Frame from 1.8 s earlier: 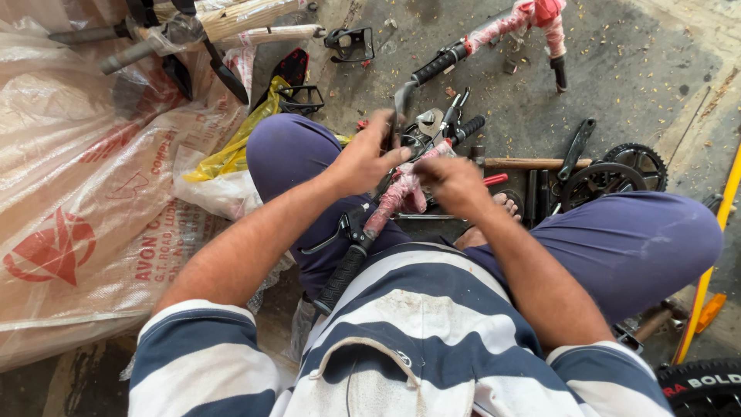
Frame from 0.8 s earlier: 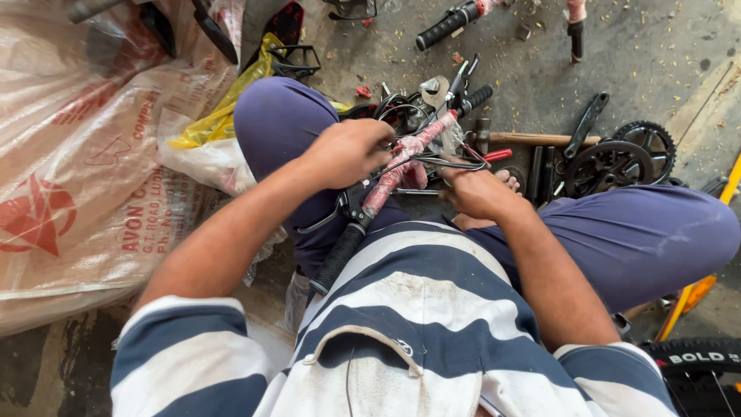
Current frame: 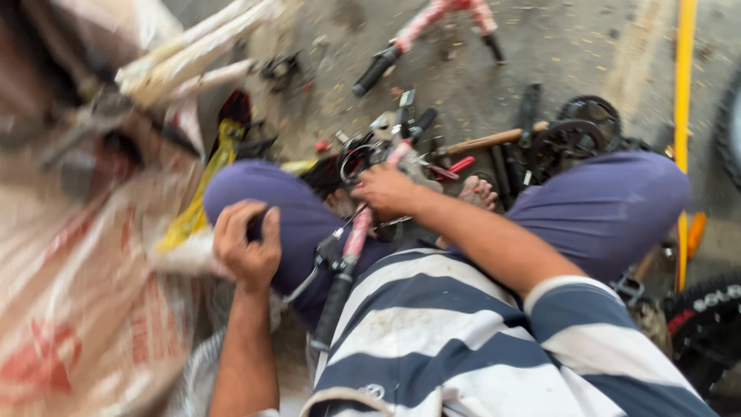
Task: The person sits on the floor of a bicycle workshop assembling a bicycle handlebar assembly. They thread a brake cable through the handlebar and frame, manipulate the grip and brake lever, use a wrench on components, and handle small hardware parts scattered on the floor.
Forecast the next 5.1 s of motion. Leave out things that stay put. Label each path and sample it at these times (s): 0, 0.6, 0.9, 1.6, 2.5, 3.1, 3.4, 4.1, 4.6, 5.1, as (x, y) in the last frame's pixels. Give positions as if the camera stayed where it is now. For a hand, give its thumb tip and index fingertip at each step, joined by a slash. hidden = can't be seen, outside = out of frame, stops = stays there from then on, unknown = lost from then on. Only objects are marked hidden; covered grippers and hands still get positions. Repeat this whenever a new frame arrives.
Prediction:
handlebar with red wrapping and black grips: (373, 203) (518, 70) (581, 107) (658, 153) stops
long black brake cable: hidden hidden hidden hidden (379, 156) (417, 122) (422, 143) (402, 136) (439, 150) (425, 122)
brake cable with silver inner wire: hidden hidden hidden hidden hidden hidden hidden (465, 150) (472, 158) (489, 138)
left hand: (271, 208)/(261, 207) (246, 208)/(238, 213) (258, 205)/(248, 211) (292, 194)/(282, 197) (285, 209)/(271, 213) (409, 133)/(401, 123) (415, 147)/(410, 142) (329, 106)/(334, 105) (417, 151)/(414, 142) (307, 108)/(329, 111)
right hand: (380, 214)/(361, 199) (478, 68)/(475, 57) unknown

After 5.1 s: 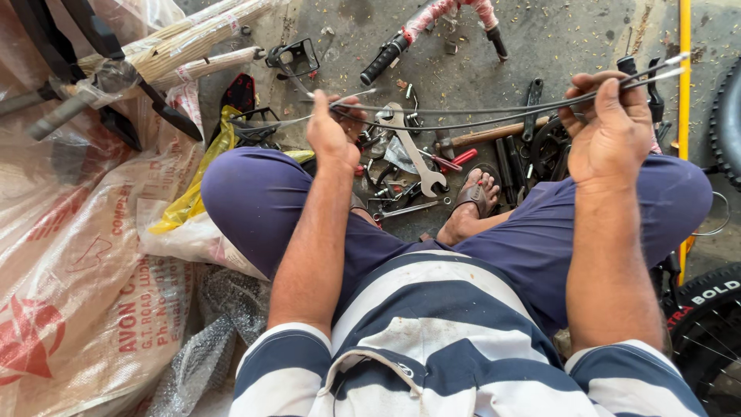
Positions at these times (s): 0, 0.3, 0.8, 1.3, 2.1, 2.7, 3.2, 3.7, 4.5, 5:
handlebar with red wrapping and black grips: (449, 6) (449, 6) (449, 6) (449, 6) (449, 6) outside (515, 1) (508, 69) (438, 142) (411, 124)
long black brake cable: (428, 112) (409, 122) (340, 128) (352, 11) stops
brake cable with silver inner wire: (498, 120) (490, 143) (511, 123) (517, 141) (626, 10) (685, 10) (608, 28) (582, 45) (534, 77) (440, 136)
left hand: (313, 87)/(334, 92) (299, 92)/(309, 104) (283, 93)/(273, 104) (469, 147)/(470, 144) (401, 138)/(387, 140) (412, 73)/(387, 44) (417, 107)/(421, 88) (391, 178)/(399, 153) (485, 37)/(490, 48) (453, 4)/(453, 33)
right hand: (611, 82)/(604, 81) (603, 87)/(588, 90) (693, 92)/(680, 93) (602, 128)/(584, 125) outside outside (574, 4)/(581, 6) outside/(575, 1) (435, 105)/(431, 113) (384, 139)/(394, 114)

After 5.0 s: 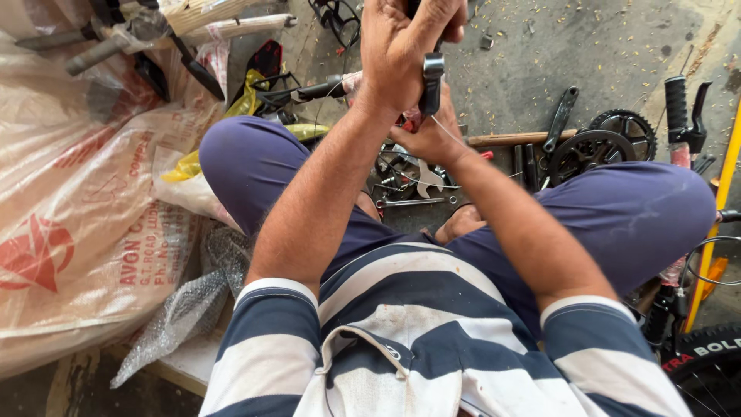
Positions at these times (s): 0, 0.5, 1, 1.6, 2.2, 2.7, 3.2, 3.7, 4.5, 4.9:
handlebar with red wrapping and black grips: (405, 110) (418, 71) (420, 105) (445, 107) (427, 102) (425, 105) (426, 100) (430, 67) (440, 68) (439, 69)
brake cable with silver inner wire: (446, 130) (514, 90) outside (613, 27) (556, 242) (503, 215) (558, 224) (563, 125) outside outside
left hand: outside/(455, 20) (439, 20)/outside (487, 84)/(481, 12) (524, 108)/(512, 41) (500, 84)/(485, 26) (503, 82)/(486, 16) (511, 66)/(480, 15) outside outside outside
right hand: (389, 124)/(402, 100) (491, 88)/(484, 64) outside (561, 69)/(585, 25) (631, 301)/(675, 330) (498, 240)/(528, 268) (505, 166)/(491, 156) (472, 141)/(472, 132) (448, 135)/(448, 134) (443, 170)/(464, 157)

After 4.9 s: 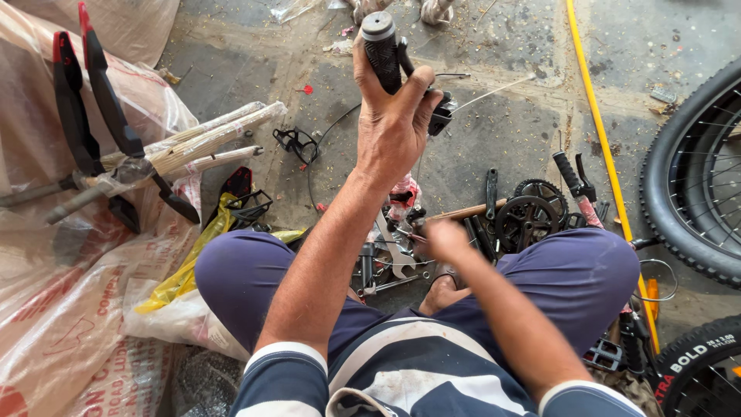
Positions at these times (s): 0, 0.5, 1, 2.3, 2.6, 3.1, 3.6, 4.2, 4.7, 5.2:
handlebar with red wrapping and black grips: (399, 176) (404, 181) (406, 185) (392, 183) (392, 185) (389, 184) (373, 177) (320, 199) (318, 214) (318, 214)
brake cable with silver inner wire: (480, 96) (459, 84) (445, 133) (413, 150) (411, 155) (411, 155) (407, 189) (464, 173) (436, 135) (393, 159)
left hand: (438, 87)/(433, 74) (447, 95)/(442, 73) (451, 97)/(446, 77) (417, 98)/(422, 80) (413, 101)/(420, 83) (406, 102)/(421, 82) (362, 62)/(307, 54) (209, 219)/(212, 218) (222, 260)/(208, 237) (363, 183)/(363, 165)
right hand: (415, 254)/(430, 240) (482, 74)/(474, 63) (455, 121)/(459, 113) (409, 161)/(408, 156) (407, 160)/(411, 159) (405, 163)/(406, 159) (413, 191)/(411, 188) (598, 141)/(595, 144) (489, 142)/(483, 133) (437, 154)/(428, 149)

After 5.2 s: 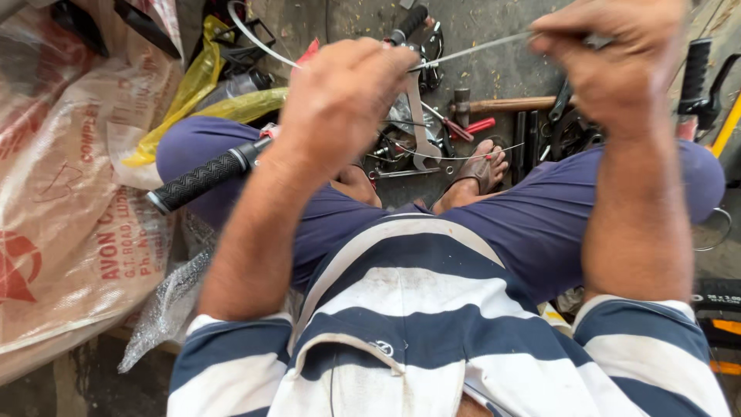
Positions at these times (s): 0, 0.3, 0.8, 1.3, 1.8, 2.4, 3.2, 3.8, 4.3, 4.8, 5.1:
brake cable with silver inner wire: (469, 51) (440, 51) (241, 44) (455, 127) (470, 120) (459, 119) (486, 119) (490, 115) (484, 117) (495, 73) (484, 77)
left hand: (408, 83)/(415, 52) (406, 72)/(414, 54) (366, 98)/(363, 82) (458, 135)/(455, 135) (481, 123)/(479, 126) (468, 113)/(470, 120) (471, 131)/(478, 115) (463, 126)/(468, 111) (473, 134)/(482, 116) (454, 94)/(463, 65) (454, 96)/(456, 72)
right hand: (539, 39)/(530, 29) (458, 57)/(462, 47) (399, 125)/(401, 123) (502, 141)/(507, 123) (500, 123)/(505, 115) (495, 128)/(492, 120) (523, 128)/(517, 102) (526, 123)/(532, 105) (506, 133)/(507, 116) (548, 98)/(538, 80) (536, 91)/(518, 75)

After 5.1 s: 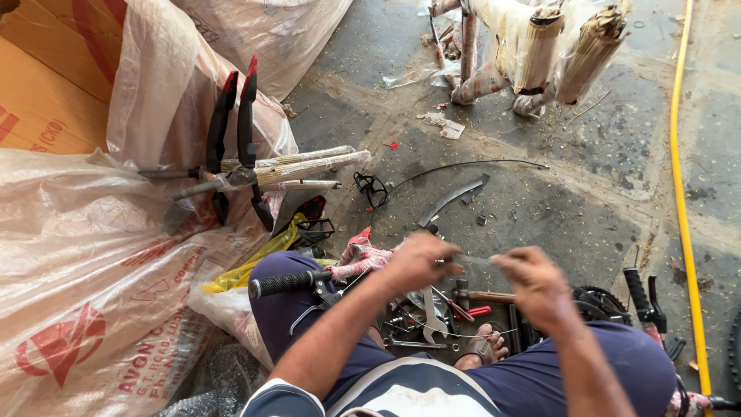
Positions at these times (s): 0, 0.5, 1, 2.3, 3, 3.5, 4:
brake cable with silver inner wire: (472, 261) (455, 267) (458, 272) (453, 268) (438, 260) (436, 257) (439, 270)
left hand: (454, 272)/(455, 258) (436, 270)/(436, 268) (407, 281)/(409, 276) (383, 301)/(379, 280) (306, 275)/(291, 266) (296, 289)/(280, 276) (307, 302)/(287, 283)
right hand: (507, 272)/(493, 260) (487, 272)/(475, 264) (417, 279)/(412, 275) (415, 284)/(408, 281) (363, 293)/(365, 284) (353, 297)/(358, 290) (358, 310)/(353, 302)

